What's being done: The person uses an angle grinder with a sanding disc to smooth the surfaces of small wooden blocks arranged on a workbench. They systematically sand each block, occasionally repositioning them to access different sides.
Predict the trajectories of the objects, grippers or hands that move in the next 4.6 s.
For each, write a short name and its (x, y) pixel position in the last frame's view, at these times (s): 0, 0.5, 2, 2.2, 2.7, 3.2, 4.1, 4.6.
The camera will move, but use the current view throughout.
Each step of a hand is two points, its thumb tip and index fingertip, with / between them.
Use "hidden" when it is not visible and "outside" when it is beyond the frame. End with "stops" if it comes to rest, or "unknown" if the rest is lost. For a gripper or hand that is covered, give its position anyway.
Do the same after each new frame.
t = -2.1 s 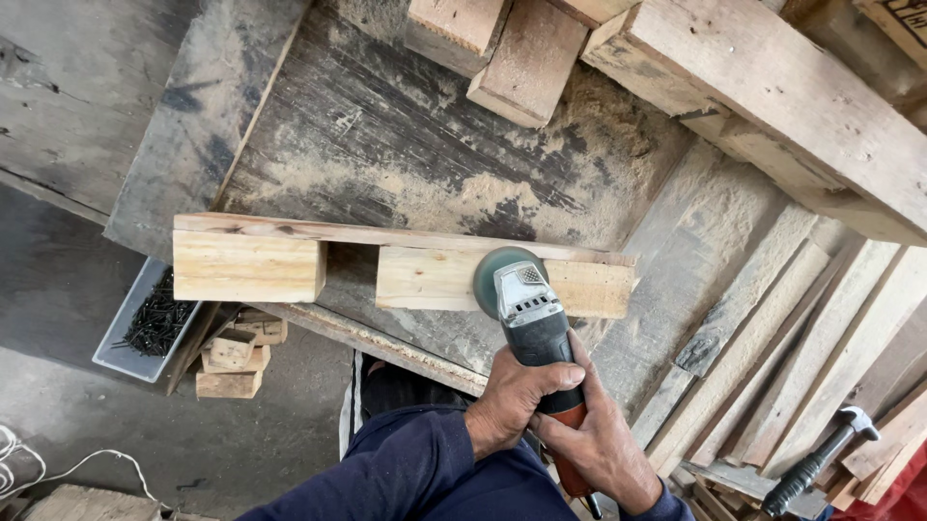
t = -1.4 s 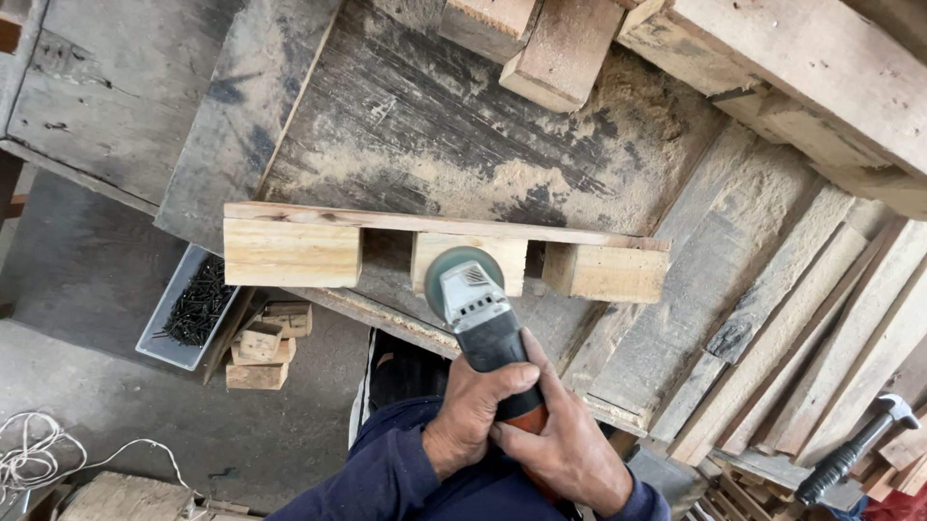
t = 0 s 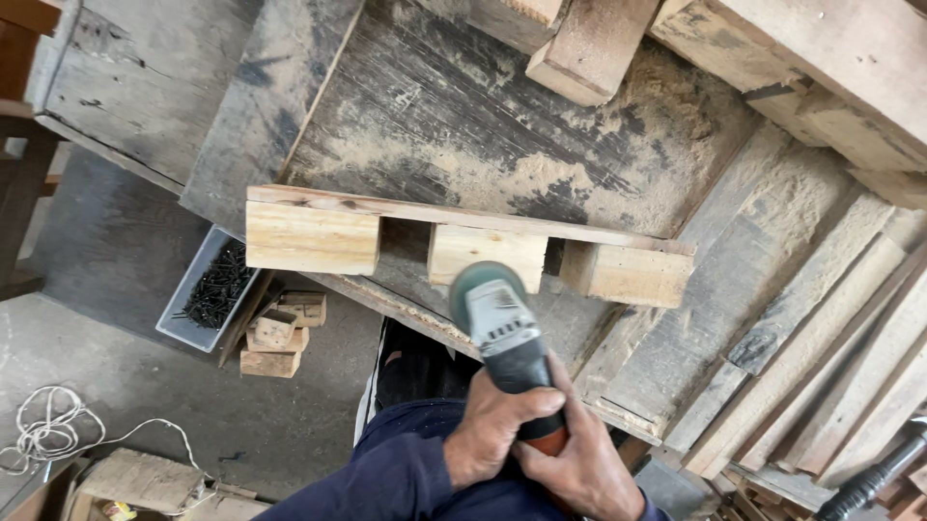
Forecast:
angle grinder with sanding disc: (517, 365) (509, 371) (489, 353) (507, 354) (585, 364) (496, 359) (560, 352) (617, 340)
left hand: (555, 398)/(552, 376) (544, 397)/(541, 373) (525, 376)/(528, 366) (546, 378)/(542, 362) (625, 396)/(618, 378) (535, 383)/(535, 370) (600, 387)/(597, 370) (655, 374)/(647, 358)
right hand: (522, 447)/(550, 342) (515, 445)/(544, 344) (509, 437)/(527, 326) (525, 439)/(540, 326) (587, 436)/(622, 344) (519, 441)/(530, 331) (565, 434)/(593, 340) (614, 414)/(650, 325)

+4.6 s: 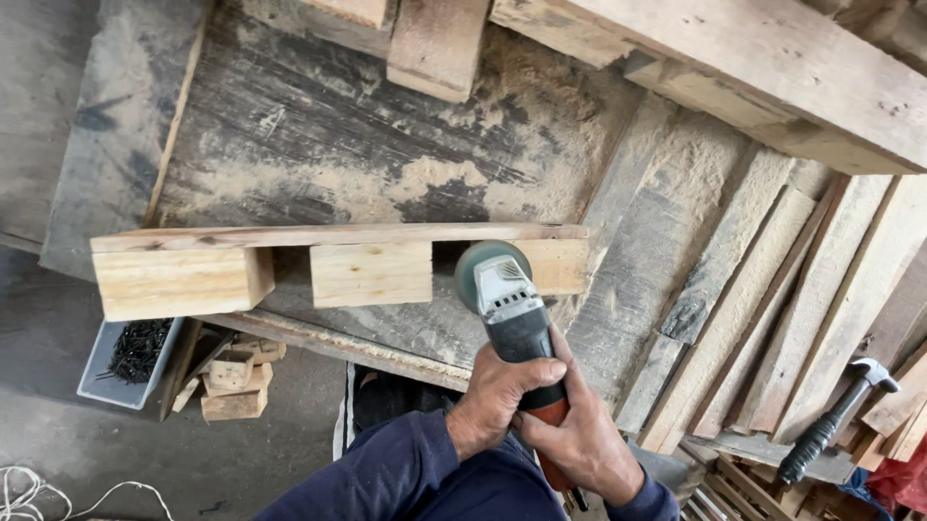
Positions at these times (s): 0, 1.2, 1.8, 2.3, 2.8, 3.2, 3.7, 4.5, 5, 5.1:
angle grinder with sanding disc: (520, 337) (606, 325) (555, 323) (573, 320) (564, 328) (594, 318) (550, 337) (538, 353) (528, 333) (523, 336)
left hand: (554, 367)/(553, 350) (649, 352)/(639, 338) (597, 347)/(583, 333) (616, 347)/(603, 328) (605, 357)/(589, 340) (633, 347)/(618, 328) (589, 371)/(580, 352) (572, 376)/(565, 352) (562, 373)/(557, 358) (558, 376)/(556, 359)
right hand: (523, 414)/(556, 316) (604, 392)/(639, 316) (558, 397)/(574, 309) (577, 397)/(594, 308) (567, 404)/(580, 321) (593, 394)/(616, 306) (549, 414)/(576, 326) (522, 417)/(574, 327) (526, 414)/(563, 325) (524, 417)/(556, 325)

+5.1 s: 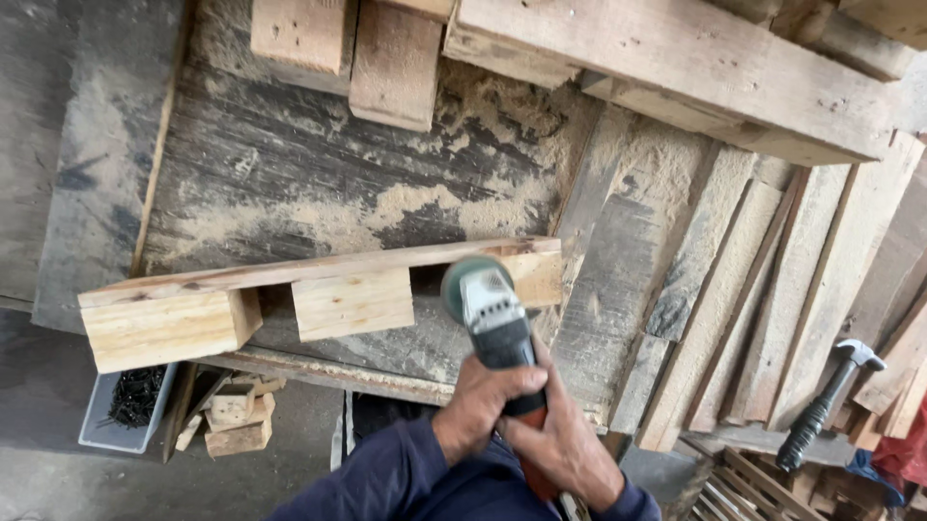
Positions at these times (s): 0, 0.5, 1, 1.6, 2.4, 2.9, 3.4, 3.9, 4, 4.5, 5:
angle grinder with sanding disc: (504, 347) (516, 360) (542, 351) (566, 339) (581, 341) (575, 361) (557, 366) (564, 361) (555, 373) (506, 387) (540, 385)
left hand: (539, 384)/(537, 368) (549, 385)/(548, 365) (576, 385)/(571, 370) (599, 368)/(595, 355) (619, 378)/(611, 364) (613, 385)/(607, 367) (595, 392)/(591, 375) (599, 390)/(592, 371) (590, 399)/(587, 384) (541, 410)/(535, 390) (573, 411)/(565, 388)
right hand: (511, 426)/(536, 333) (517, 432)/(546, 343) (536, 426)/(567, 342) (562, 408)/(598, 330) (576, 410)/(604, 356) (573, 429)/(605, 346) (558, 438)/(587, 354) (559, 429)/(591, 345) (552, 441)/(582, 359) (515, 456)/(534, 361) (538, 447)/(563, 360)

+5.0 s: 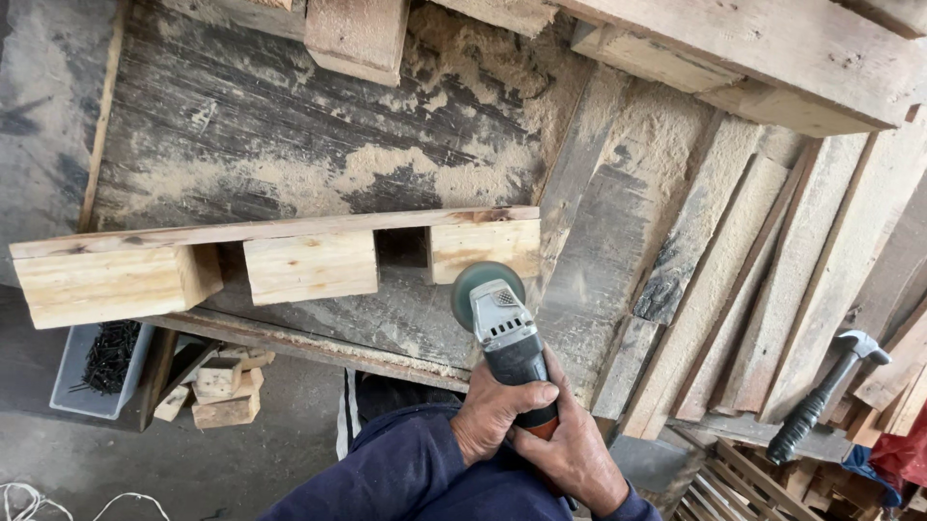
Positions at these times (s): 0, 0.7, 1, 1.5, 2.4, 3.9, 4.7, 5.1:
angle grinder with sanding disc: (517, 363) (585, 360) (527, 360) (527, 367) (491, 353) (551, 340) (518, 355) (547, 359)
left hand: (549, 390)/(543, 368) (614, 395)/(613, 378) (559, 396)/(557, 372) (557, 400)/(557, 379) (525, 383)/(523, 364) (580, 375)/(579, 357) (550, 386)/(549, 371) (578, 392)/(577, 376)
right hand: (512, 427)/(544, 339) (564, 425)/(613, 352) (513, 435)/(555, 343) (514, 432)/(563, 348) (489, 429)/(527, 336) (535, 410)/(589, 330) (512, 427)/(558, 342) (534, 426)/(584, 345)

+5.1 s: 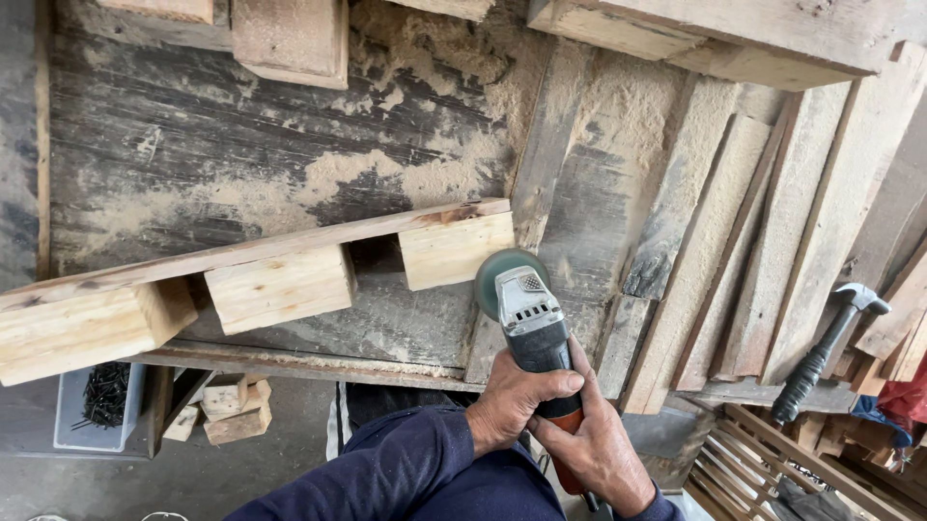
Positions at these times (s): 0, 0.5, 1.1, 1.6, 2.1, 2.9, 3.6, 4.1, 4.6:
angle grinder with sanding disc: (540, 350) (557, 339) (538, 358) (528, 338) (531, 349) (536, 366) (520, 357) (483, 388) (522, 417)
left hand: (573, 381)/(572, 364) (594, 368)/(588, 348) (577, 376)/(570, 355) (565, 371)/(560, 360) (571, 370)/(565, 351) (569, 400)/(564, 385) (551, 387)/(548, 370) (494, 437)/(505, 412) (426, 504)/(483, 412)
right hand: (534, 420)/(577, 331) (548, 411)/(590, 323) (530, 428)/(565, 336) (525, 418)/(559, 331) (523, 421)/(555, 332) (516, 437)/(560, 356) (510, 429)/(552, 347) (439, 425)/(488, 386) (495, 421)/(526, 389)

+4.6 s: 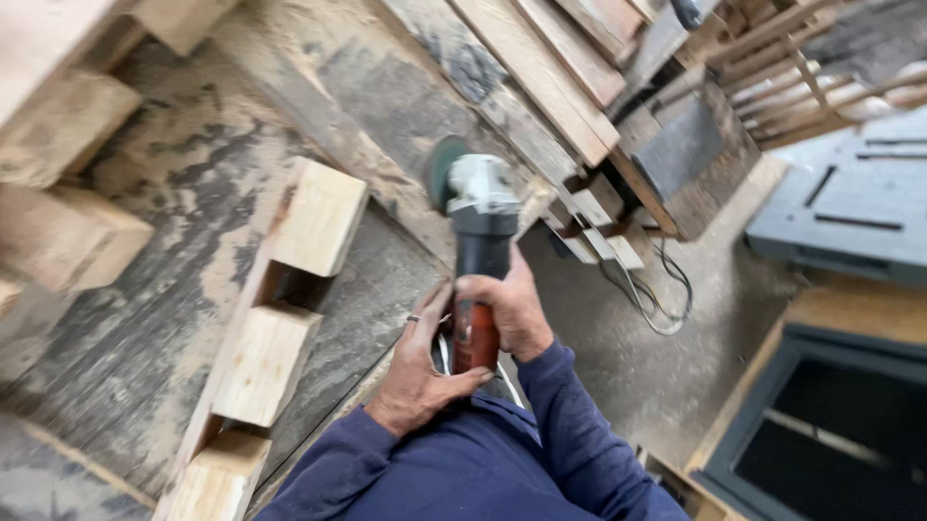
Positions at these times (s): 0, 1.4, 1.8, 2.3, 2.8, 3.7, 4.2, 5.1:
angle grinder with sanding disc: (481, 258) (433, 210) (433, 202) (412, 171) (393, 174) (423, 230) (467, 218) (316, 340)
wooden slat with three attached blocks: (258, 362) (200, 347) (194, 342) (94, 350) (207, 324) (279, 354) stops
left hand: (488, 376)/(455, 286) (284, 292)/(170, 265) (271, 306)/(180, 279) (15, 399)/outside (228, 327)/(156, 371) (326, 355)/(239, 329) (357, 260)/(281, 220) (329, 352)/(318, 324)
right hand: (463, 281)/(474, 241) (429, 232)/(415, 231) (434, 219)/(420, 219) (415, 192)/(402, 195) (396, 198)/(384, 199) (427, 270)/(419, 242) (464, 255)/(458, 231) (375, 367)/(325, 319)

